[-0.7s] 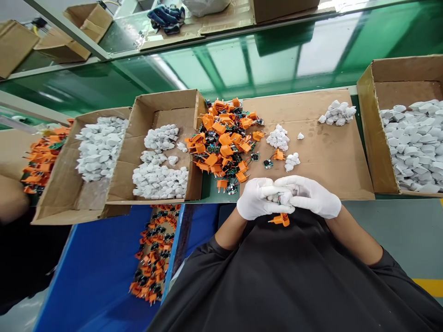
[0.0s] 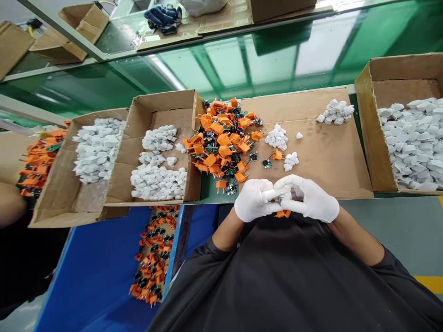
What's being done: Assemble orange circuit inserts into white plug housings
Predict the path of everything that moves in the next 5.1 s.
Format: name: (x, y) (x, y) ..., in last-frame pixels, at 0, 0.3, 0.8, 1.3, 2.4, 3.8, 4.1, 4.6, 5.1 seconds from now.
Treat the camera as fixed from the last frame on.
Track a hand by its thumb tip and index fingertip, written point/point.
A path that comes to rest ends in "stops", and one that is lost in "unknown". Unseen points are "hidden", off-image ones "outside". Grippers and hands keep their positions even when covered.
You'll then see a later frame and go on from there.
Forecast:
orange plug insert with circuit board: (283, 213) (282, 211) (291, 198) (289, 209) (292, 208) (283, 203) (283, 203) (281, 202) (283, 207)
small white piece: (285, 196) (284, 194) (285, 197) (284, 201) (277, 197) (276, 187) (278, 191) (282, 185) (281, 192)
right hand: (281, 203)/(276, 189) (281, 202)/(274, 189) (278, 207)/(271, 180) (290, 192)/(273, 178) (280, 192)/(275, 181) (280, 185)/(276, 176) (276, 194)/(275, 175) (278, 191)/(274, 169) (277, 194)/(274, 182)

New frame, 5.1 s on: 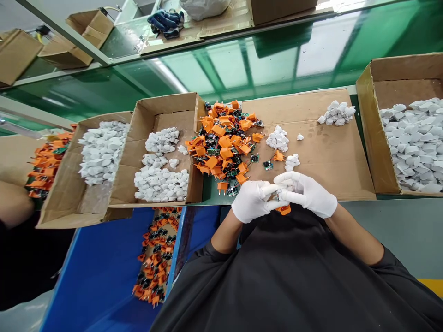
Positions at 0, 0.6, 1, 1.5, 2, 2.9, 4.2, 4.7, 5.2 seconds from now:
orange plug insert with circuit board: (284, 209) (284, 212) (284, 210) (288, 202) (293, 193) (291, 191) (286, 206) stops
small white piece: (282, 194) (284, 194) (284, 193) (285, 191) (280, 190) (276, 186) (277, 190) (281, 191) (283, 188)
left hand: (290, 202)/(284, 192) (288, 200)/(282, 193) (289, 201)/(284, 191) (287, 206)/(290, 182) (282, 189)/(282, 173) (283, 189)/(280, 173) (282, 191)/(282, 190) (278, 189)/(277, 198) (275, 182)/(280, 193)
right hand: (278, 196)/(275, 184) (280, 202)/(275, 187) (280, 199)/(275, 186) (281, 198)/(274, 176) (278, 196)/(270, 179) (284, 189)/(277, 181) (277, 197)/(271, 183) (277, 197)/(272, 185) (279, 191)/(273, 181)

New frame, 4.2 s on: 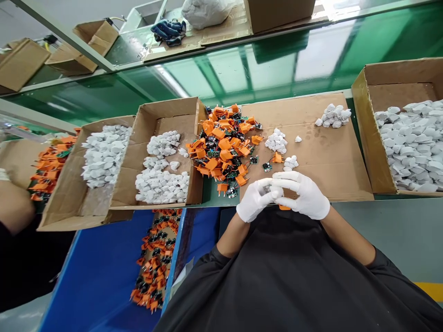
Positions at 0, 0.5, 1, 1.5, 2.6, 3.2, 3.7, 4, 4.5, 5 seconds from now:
orange plug insert with circuit board: (284, 207) (282, 208) (281, 205) (284, 207) (284, 207) (297, 193) (291, 172) (281, 159) (277, 162) (273, 166)
small white piece: (276, 191) (279, 192) (281, 189) (282, 191) (283, 193) (280, 191) (281, 174) (275, 164) (267, 163) (259, 162)
left hand: (280, 192)/(281, 191) (276, 189)/(276, 199) (274, 182)/(279, 194) (277, 187)/(276, 196) (280, 195)/(280, 198) (280, 195)/(285, 193) (284, 186)/(285, 174) (280, 183)/(276, 170) (279, 180)/(280, 170) (280, 174)/(286, 175)
right hand: (276, 198)/(270, 183) (276, 197)/(271, 186) (278, 192)/(272, 182) (276, 195)/(271, 183) (280, 199)/(274, 188) (280, 198)/(274, 193) (291, 178)/(281, 173) (285, 183)/(278, 173) (280, 186)/(274, 174) (279, 179)/(275, 168)

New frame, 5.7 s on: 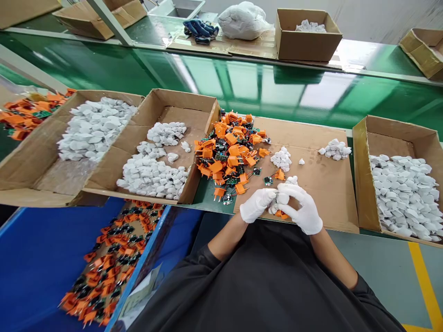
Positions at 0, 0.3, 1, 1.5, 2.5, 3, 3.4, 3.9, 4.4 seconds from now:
orange plug insert with circuit board: (282, 214) (275, 214) (266, 206) (285, 110) (270, 101) stops
small white piece: (282, 198) (276, 200) (266, 186) (296, 104) (275, 88) stops
left hand: (278, 194)/(280, 205) (278, 192)/(281, 206) (269, 179)/(276, 200) (270, 185)/(285, 188) (275, 189)/(286, 189) (278, 190)/(285, 189) (277, 191)/(286, 190) (291, 197)/(289, 211) (272, 186)/(268, 176)
right hand: (279, 204)/(277, 194) (280, 207)/(277, 188) (283, 195)/(279, 184) (297, 105)/(300, 103) (306, 173)/(304, 169) (326, 159)/(318, 154) (314, 154)/(311, 155) (280, 203)/(274, 189) (284, 176)/(277, 169)

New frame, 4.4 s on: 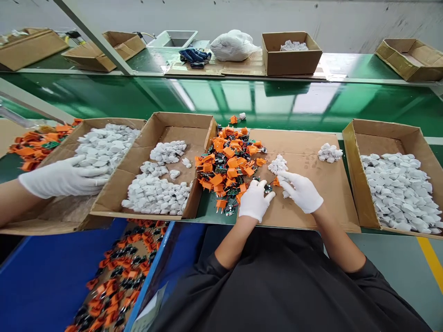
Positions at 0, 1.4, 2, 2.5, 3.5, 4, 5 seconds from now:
orange plug insert with circuit board: (276, 182) (283, 207) (285, 209) (284, 210) (283, 203) (286, 201) (289, 200)
left hand: (272, 193)/(267, 184) (281, 197)/(285, 193) (281, 199)/(283, 188) (282, 203)/(281, 191) (280, 202)/(279, 190) (277, 197)/(278, 183) (278, 199)/(280, 189)
right hand: (281, 182)/(274, 176) (285, 201)/(279, 194) (285, 200)/(283, 196) (282, 201)/(283, 199) (284, 205)/(278, 196) (276, 207)/(279, 189) (280, 204)/(282, 195)

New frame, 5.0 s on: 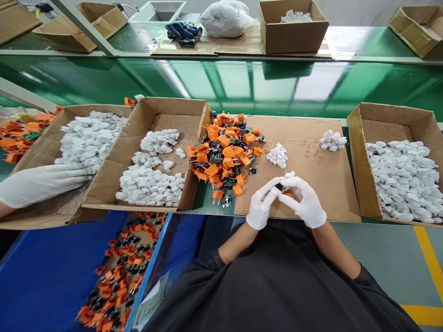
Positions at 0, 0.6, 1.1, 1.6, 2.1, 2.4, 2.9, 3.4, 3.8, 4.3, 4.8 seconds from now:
orange plug insert with circuit board: (288, 191) (280, 210) (281, 218) (290, 220) (291, 222) (286, 219) (284, 227) (282, 230) (282, 224) (283, 217) (283, 224)
small white piece: (276, 191) (277, 193) (285, 193) (281, 199) (280, 206) (281, 208) (276, 214) (276, 213) (277, 205) (278, 201) (281, 204)
left hand: (277, 190)/(279, 179) (284, 195)/(279, 176) (285, 204)/(287, 197) (289, 209)/(285, 196) (291, 217)/(284, 201) (287, 222)/(284, 198) (286, 230)/(283, 204) (286, 232)/(283, 207) (287, 220)/(283, 198) (288, 211)/(282, 191) (291, 218)/(284, 201)
right hand: (279, 195)/(281, 186) (280, 199)/(276, 187) (289, 202)/(282, 182) (288, 204)/(284, 200) (283, 210)/(285, 207) (290, 204)/(283, 195) (280, 213)/(272, 206) (273, 213)/(277, 207) (278, 210)/(275, 197) (284, 206)/(271, 189) (279, 211)/(274, 186)

